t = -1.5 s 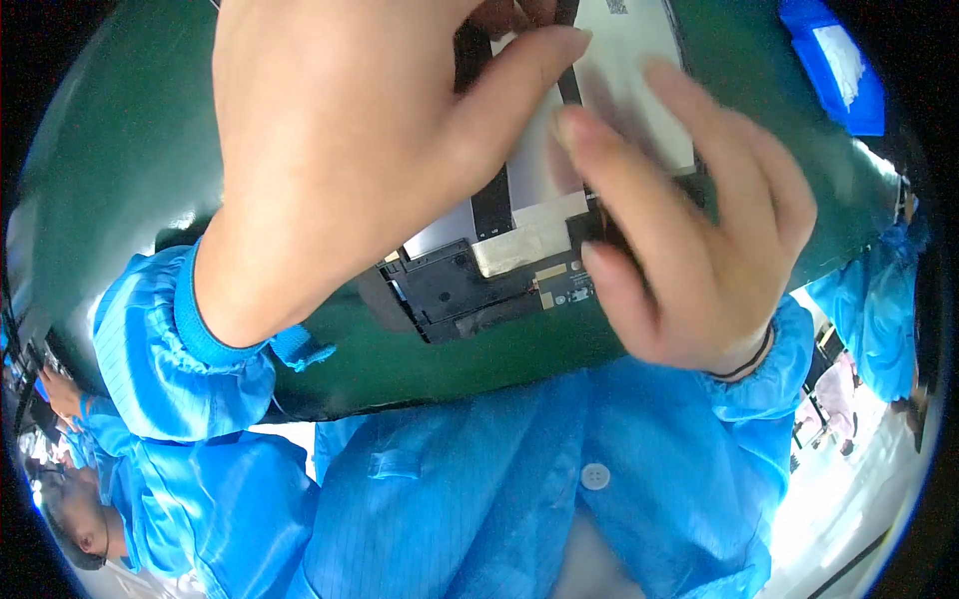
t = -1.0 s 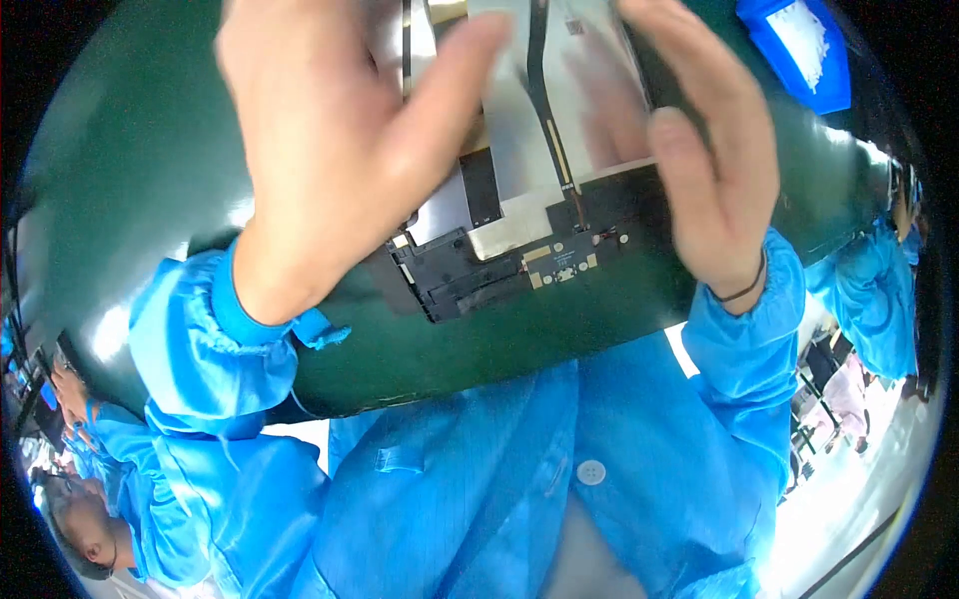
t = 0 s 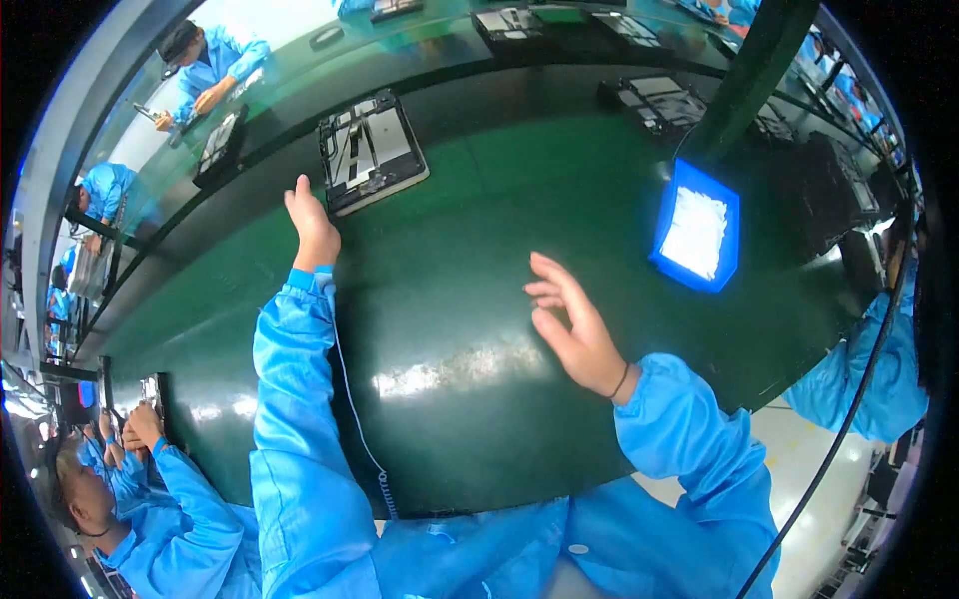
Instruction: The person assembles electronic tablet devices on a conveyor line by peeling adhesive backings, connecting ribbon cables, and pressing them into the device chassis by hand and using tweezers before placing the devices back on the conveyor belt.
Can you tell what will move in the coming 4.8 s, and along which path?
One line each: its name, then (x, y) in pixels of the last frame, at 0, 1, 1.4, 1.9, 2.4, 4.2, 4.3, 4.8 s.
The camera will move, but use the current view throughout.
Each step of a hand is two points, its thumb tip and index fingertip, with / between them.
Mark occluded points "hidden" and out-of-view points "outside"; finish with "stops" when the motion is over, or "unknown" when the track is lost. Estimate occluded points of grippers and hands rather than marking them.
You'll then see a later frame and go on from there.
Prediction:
open tablet chassis: (655, 102) (657, 100) (626, 98) (484, 285) (487, 350) (503, 357) stops
left hand: (303, 174)/(311, 173) (614, 132)/(613, 123) (575, 78)/(573, 80) (418, 177)/(433, 174) (484, 330)/(468, 312) (499, 360)/(492, 345) (498, 362)/(490, 347) (486, 352)/(488, 328)
right hand: (538, 313)/(537, 261) (506, 351)/(503, 320) (510, 349)/(500, 309) (568, 397)/(544, 397) (586, 367)/(560, 364) unknown

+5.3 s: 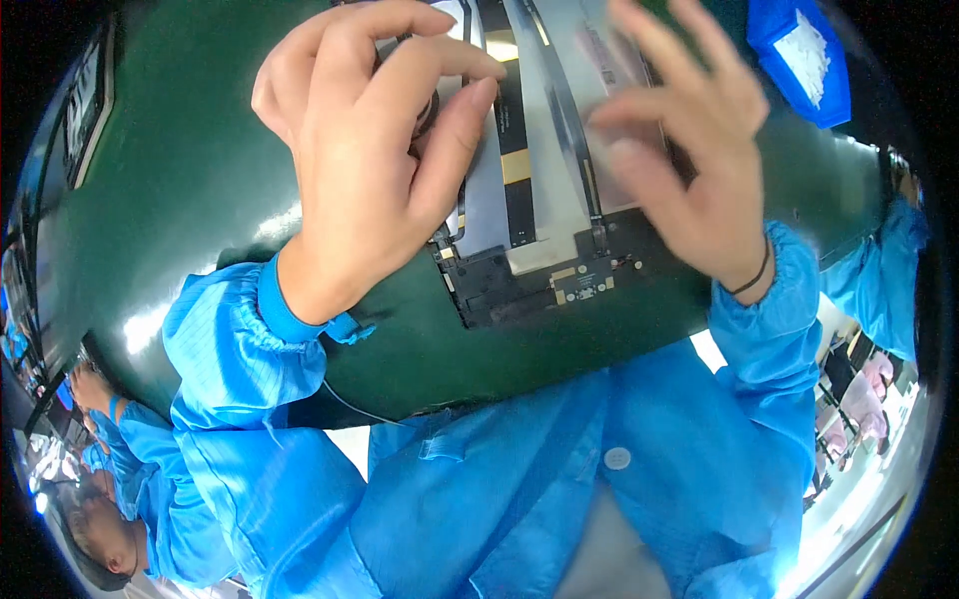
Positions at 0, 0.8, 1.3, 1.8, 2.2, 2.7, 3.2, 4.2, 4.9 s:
open tablet chassis: (539, 127) (539, 127) (539, 127) (539, 127) (539, 127) (539, 127) (539, 127) (539, 127) (438, 83)
left hand: (467, 104)/(471, 62) (569, 307)/(592, 308) (506, 124)/(509, 89) (555, 123)/(535, 119) (561, 119)/(541, 118) (566, 133)/(539, 133) (557, 132)/(536, 135) (540, 127)/(521, 104) (360, 82)/(301, 4)
right hand: (620, 143)/(621, 113) (613, 191)/(606, 194) (799, 73)/(801, 48) (631, 251)/(613, 228) (632, 250)/(612, 231) (628, 254)/(612, 237) (624, 257)/(610, 239) (610, 271)/(608, 256) (533, 178)/(539, 94)

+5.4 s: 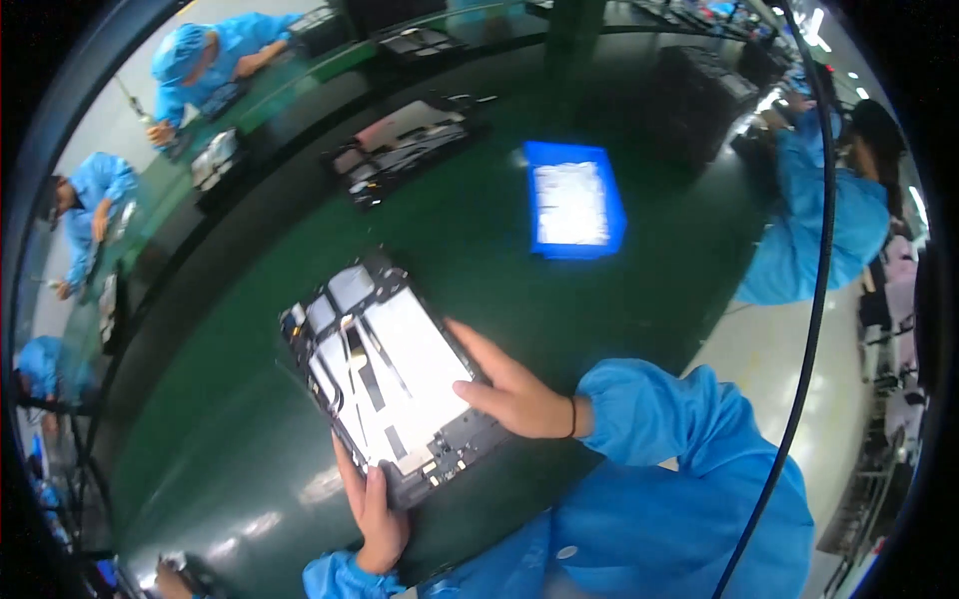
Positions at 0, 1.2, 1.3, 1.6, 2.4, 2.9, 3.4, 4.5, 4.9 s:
open tablet chassis: (390, 377) (203, 394) stops
open tablet chassis: (402, 145) (397, 144) (398, 144) (375, 160) (452, 385) (434, 414) stops
left hand: (372, 464)/(340, 422) (328, 168)/(334, 180) (328, 166)/(336, 174) (308, 185)/(310, 184) (371, 298)/(378, 284) (426, 426)/(411, 423) (442, 489)/(446, 495) (403, 413)/(389, 407) (404, 416)/(389, 403)
right hand: (455, 384)/(448, 320) (479, 422)/(446, 410) (480, 422)/(448, 410) (487, 415)/(453, 415) (588, 271)/(572, 279) (528, 359)/(503, 377) (465, 468)/(450, 461) unknown

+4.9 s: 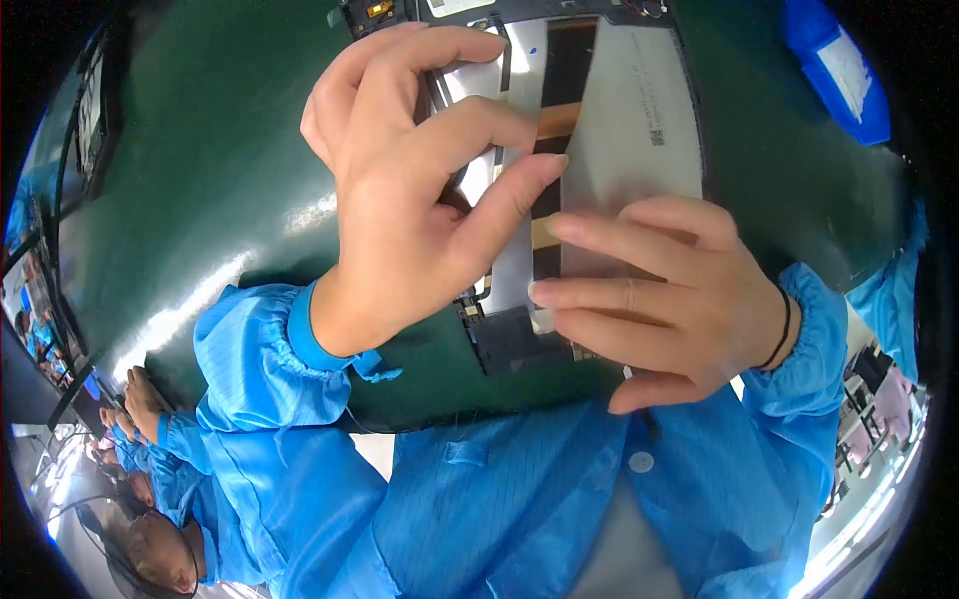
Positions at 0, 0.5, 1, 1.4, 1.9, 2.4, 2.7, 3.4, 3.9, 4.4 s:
left hand: (524, 162)/(509, 129) (532, 131)/(482, 26) (595, 301)/(618, 345) (628, 445)/(606, 390) (614, 428)/(622, 398) (605, 190)/(601, 163) (642, 205)/(633, 214) (606, 215)/(596, 216) (597, 204)/(587, 204) (667, 209)/(667, 203)
right hand: (611, 413)/(586, 317) (632, 375)/(608, 268) (646, 363)/(644, 360) (644, 343)/(628, 328) (671, 336)/(664, 338) (854, 173)/(864, 157) (665, 316)/(661, 302) (644, 309)/(633, 298) (646, 310)/(638, 299) (671, 307)/(673, 311)

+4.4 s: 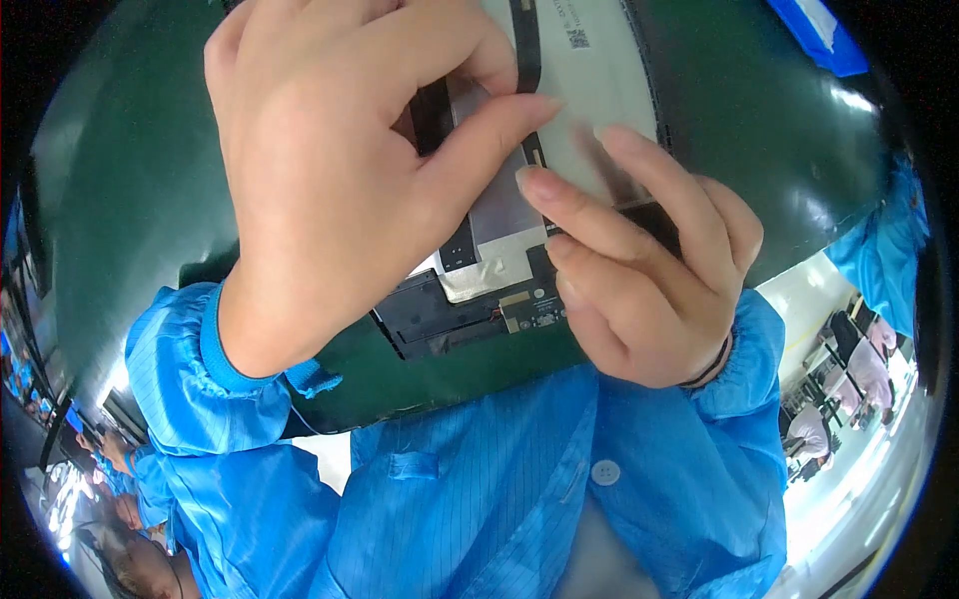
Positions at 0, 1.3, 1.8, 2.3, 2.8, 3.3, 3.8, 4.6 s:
open tablet chassis: (494, 150) (375, 49) hidden hidden hidden hidden hidden hidden
left hand: (533, 124)/(511, 107) (303, 185)/(233, 107) unknown
right hand: (576, 250)/(573, 252) (565, 55)/outside (456, 13)/outside outside (516, 46)/(497, 48) (521, 48)/(497, 47) (533, 46)/(510, 45) (482, 60)/(461, 54)

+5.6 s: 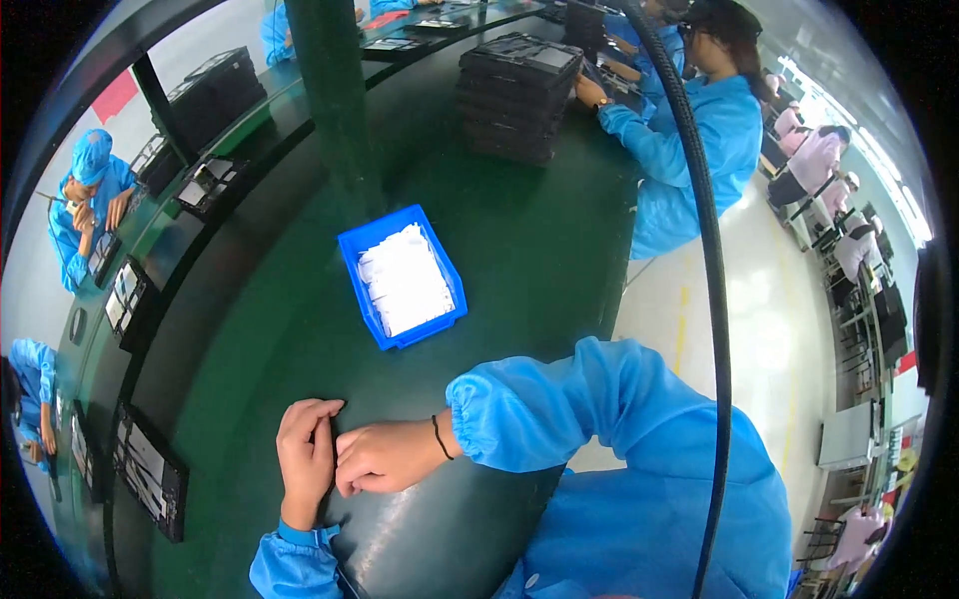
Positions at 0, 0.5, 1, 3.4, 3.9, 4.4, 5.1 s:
left hand: (323, 417)/(337, 405) (325, 415)/(336, 403) (351, 432)/(368, 405) unknown
right hand: (360, 485)/(356, 495) (364, 485)/(359, 492) (367, 480)/(350, 481) (366, 476)/(356, 483) (363, 468)/(357, 476) (368, 471)/(362, 479) (374, 448)/(364, 452)

